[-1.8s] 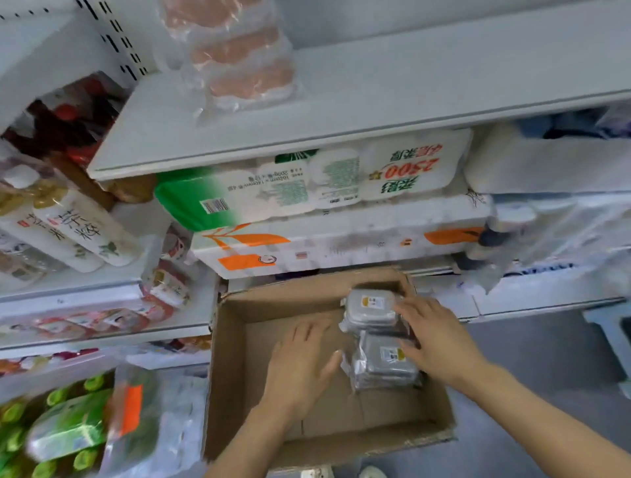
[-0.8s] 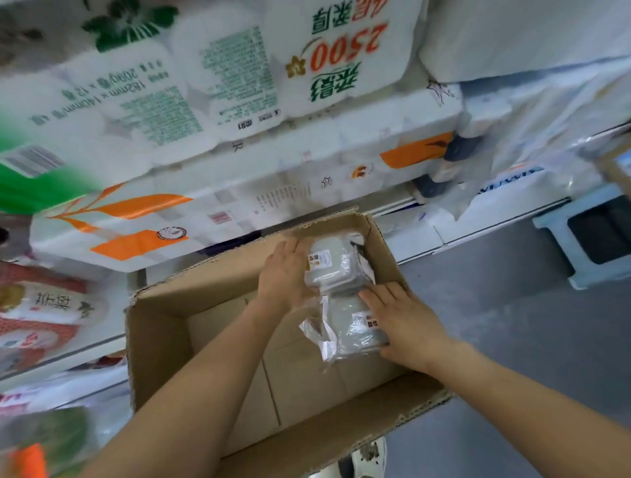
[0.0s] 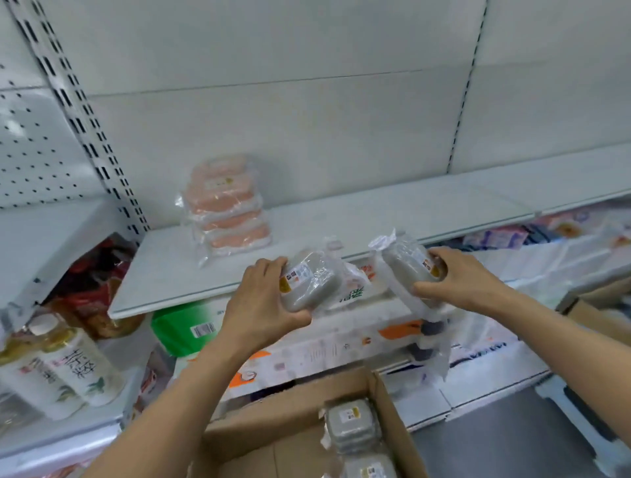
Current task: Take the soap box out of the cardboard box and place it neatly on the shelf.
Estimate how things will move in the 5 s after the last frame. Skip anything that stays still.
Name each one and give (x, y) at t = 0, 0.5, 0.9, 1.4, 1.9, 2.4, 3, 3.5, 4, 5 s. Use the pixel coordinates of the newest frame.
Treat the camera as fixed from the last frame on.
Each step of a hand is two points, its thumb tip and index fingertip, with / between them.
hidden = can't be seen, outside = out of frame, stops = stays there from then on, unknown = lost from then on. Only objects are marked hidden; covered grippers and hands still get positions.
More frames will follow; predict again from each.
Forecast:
gray wrapped soap box: (311, 279) (322, 218) (319, 204) (308, 192) (304, 185) (307, 145) (317, 178) (311, 184) stops
gray wrapped soap box: (409, 264) (368, 196) (350, 193) (349, 207) (326, 196) (319, 202) stops
gray wrapped soap box: (351, 422) hidden hidden hidden hidden hidden hidden hidden hidden (356, 404)
left hand: (310, 313)/(290, 261) (332, 236)/(305, 211) (331, 219)/(310, 210) (324, 202)/(309, 200) (322, 192)/(306, 188) (336, 149)/(293, 144) (301, 183)/(281, 165) (313, 206)/(293, 190) (323, 221)/(293, 195) (352, 428)/(338, 399)
right hand: (410, 291)/(423, 271) (376, 209)/(380, 193) (346, 195)/(357, 190) (364, 213)/(338, 196) (323, 202)/(319, 186) (338, 147)/(339, 112) (336, 191)/(322, 160) (333, 197)/(318, 167) (341, 200)/(333, 173) outside/(364, 444)

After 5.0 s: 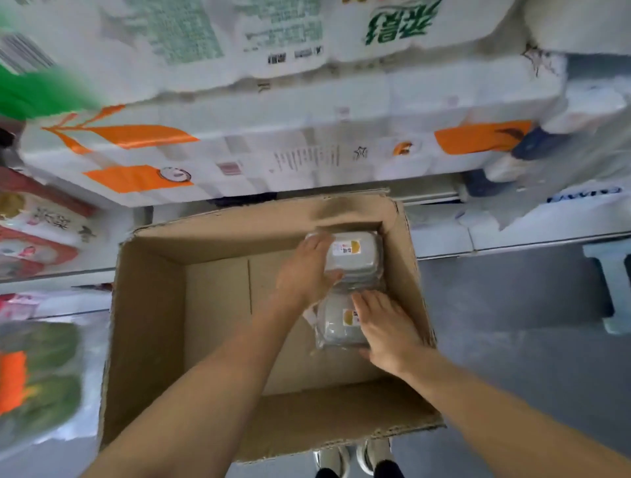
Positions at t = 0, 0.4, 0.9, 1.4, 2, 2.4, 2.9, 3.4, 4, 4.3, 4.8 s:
gray wrapped soap box: (352, 253) (355, 254) (281, 216) hidden hidden hidden hidden hidden hidden hidden hidden
gray wrapped soap box: (344, 318) (343, 320) (386, 284) hidden hidden hidden hidden hidden hidden hidden hidden
left hand: (343, 270)/(332, 231) (342, 274)/(338, 224) (282, 263)/(239, 193) unknown
right hand: (364, 346)/(354, 288) (366, 350)/(353, 290) (392, 330)/(409, 242) unknown

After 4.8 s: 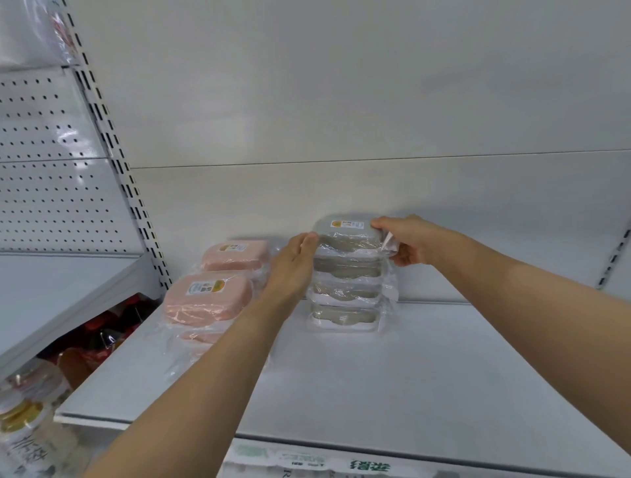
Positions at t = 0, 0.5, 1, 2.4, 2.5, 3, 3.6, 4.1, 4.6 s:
gray wrapped soap box: outside outside outside outside outside outside (295, 455) (332, 361) (329, 377)
gray wrapped soap box: outside outside outside outside outside outside outside (451, 331) (421, 285)
left hand: (311, 231)/(315, 233) (324, 246)/(300, 213) outside outside outside outside (299, 470)/(293, 360) (327, 391)/(319, 313) (320, 406)/(319, 328)
right hand: (370, 227)/(378, 238) (391, 215)/(399, 209) outside/(347, 472) outside outside outside (449, 429)/(417, 424) (480, 293)/(452, 312) (432, 275)/(427, 284)

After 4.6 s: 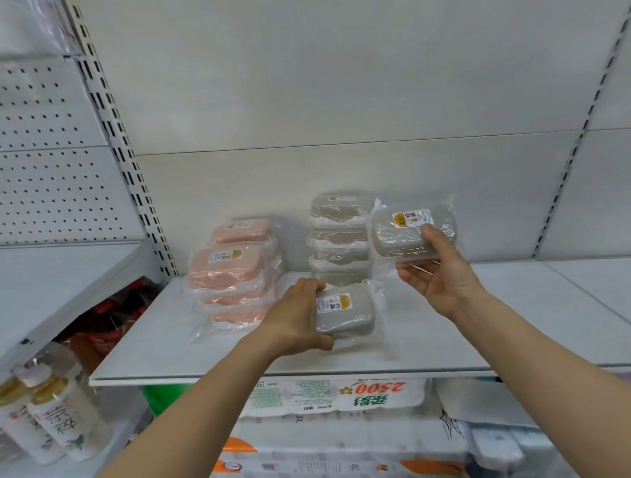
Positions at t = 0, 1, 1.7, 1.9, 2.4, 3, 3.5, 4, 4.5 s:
gray wrapped soap box: (340, 209) (340, 209) (340, 209) (340, 209) (341, 203) (346, 253) (341, 253) (352, 271) hidden
gray wrapped soap box: (412, 231) (361, 227) (347, 276) (346, 282) (346, 282) (346, 282) (346, 282) (346, 282) hidden
left hand: (333, 342)/(325, 284) (341, 240)/(329, 239) (327, 266)/(309, 263) (331, 264)/(319, 248) (327, 290)/(307, 260) (337, 298)/(311, 253) (336, 298)/(301, 249) (419, 430)/(383, 352) outside
right hand: (417, 228)/(413, 237) (405, 218)/(384, 240) (385, 254)/(395, 272) (363, 213)/(384, 180) (345, 219)/(351, 182) (357, 291)/(354, 244) (353, 284)/(355, 225) (487, 449)/(495, 376) outside

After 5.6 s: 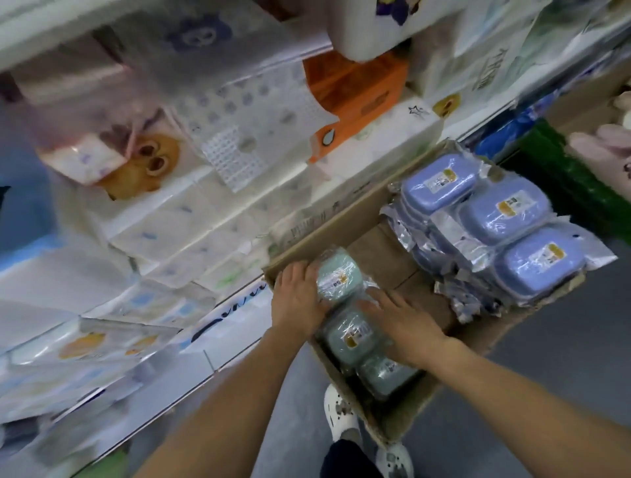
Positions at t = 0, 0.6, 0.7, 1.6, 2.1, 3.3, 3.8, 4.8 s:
green wrapped soap box: (336, 277) (326, 289) (326, 289) (339, 279) (334, 281) hidden hidden hidden
green wrapped soap box: (352, 335) (346, 340) (343, 347) (359, 360) (379, 349) hidden hidden hidden
left hand: (328, 297)/(318, 258) (295, 320)/(283, 314) (289, 327)/(278, 320) (342, 299)/(316, 267) (336, 301)/(308, 260) unknown
right hand: (379, 346)/(355, 296) (373, 349)/(343, 302) (368, 357)/(339, 307) (378, 372)/(344, 321) (396, 369)/(376, 308) unknown

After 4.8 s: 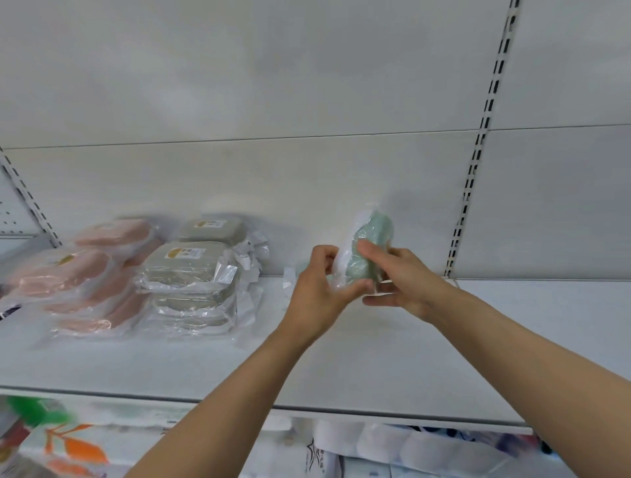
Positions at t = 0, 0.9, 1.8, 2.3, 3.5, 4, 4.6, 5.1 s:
green wrapped soap box: (367, 248) (327, 254) stops
green wrapped soap box: hidden hidden hidden outside outside outside outside (388, 341)
green wrapped soap box: outside outside outside outside outside outside outside (549, 291)
left hand: (373, 284)/(346, 258) (298, 289)/(270, 270) (386, 326)/(346, 285) outside outside outside outside (386, 371)/(345, 294)
right hand: (354, 243)/(361, 258) (342, 274)/(330, 241) (445, 330)/(451, 289) outside outside outside outside (538, 318)/(557, 258)

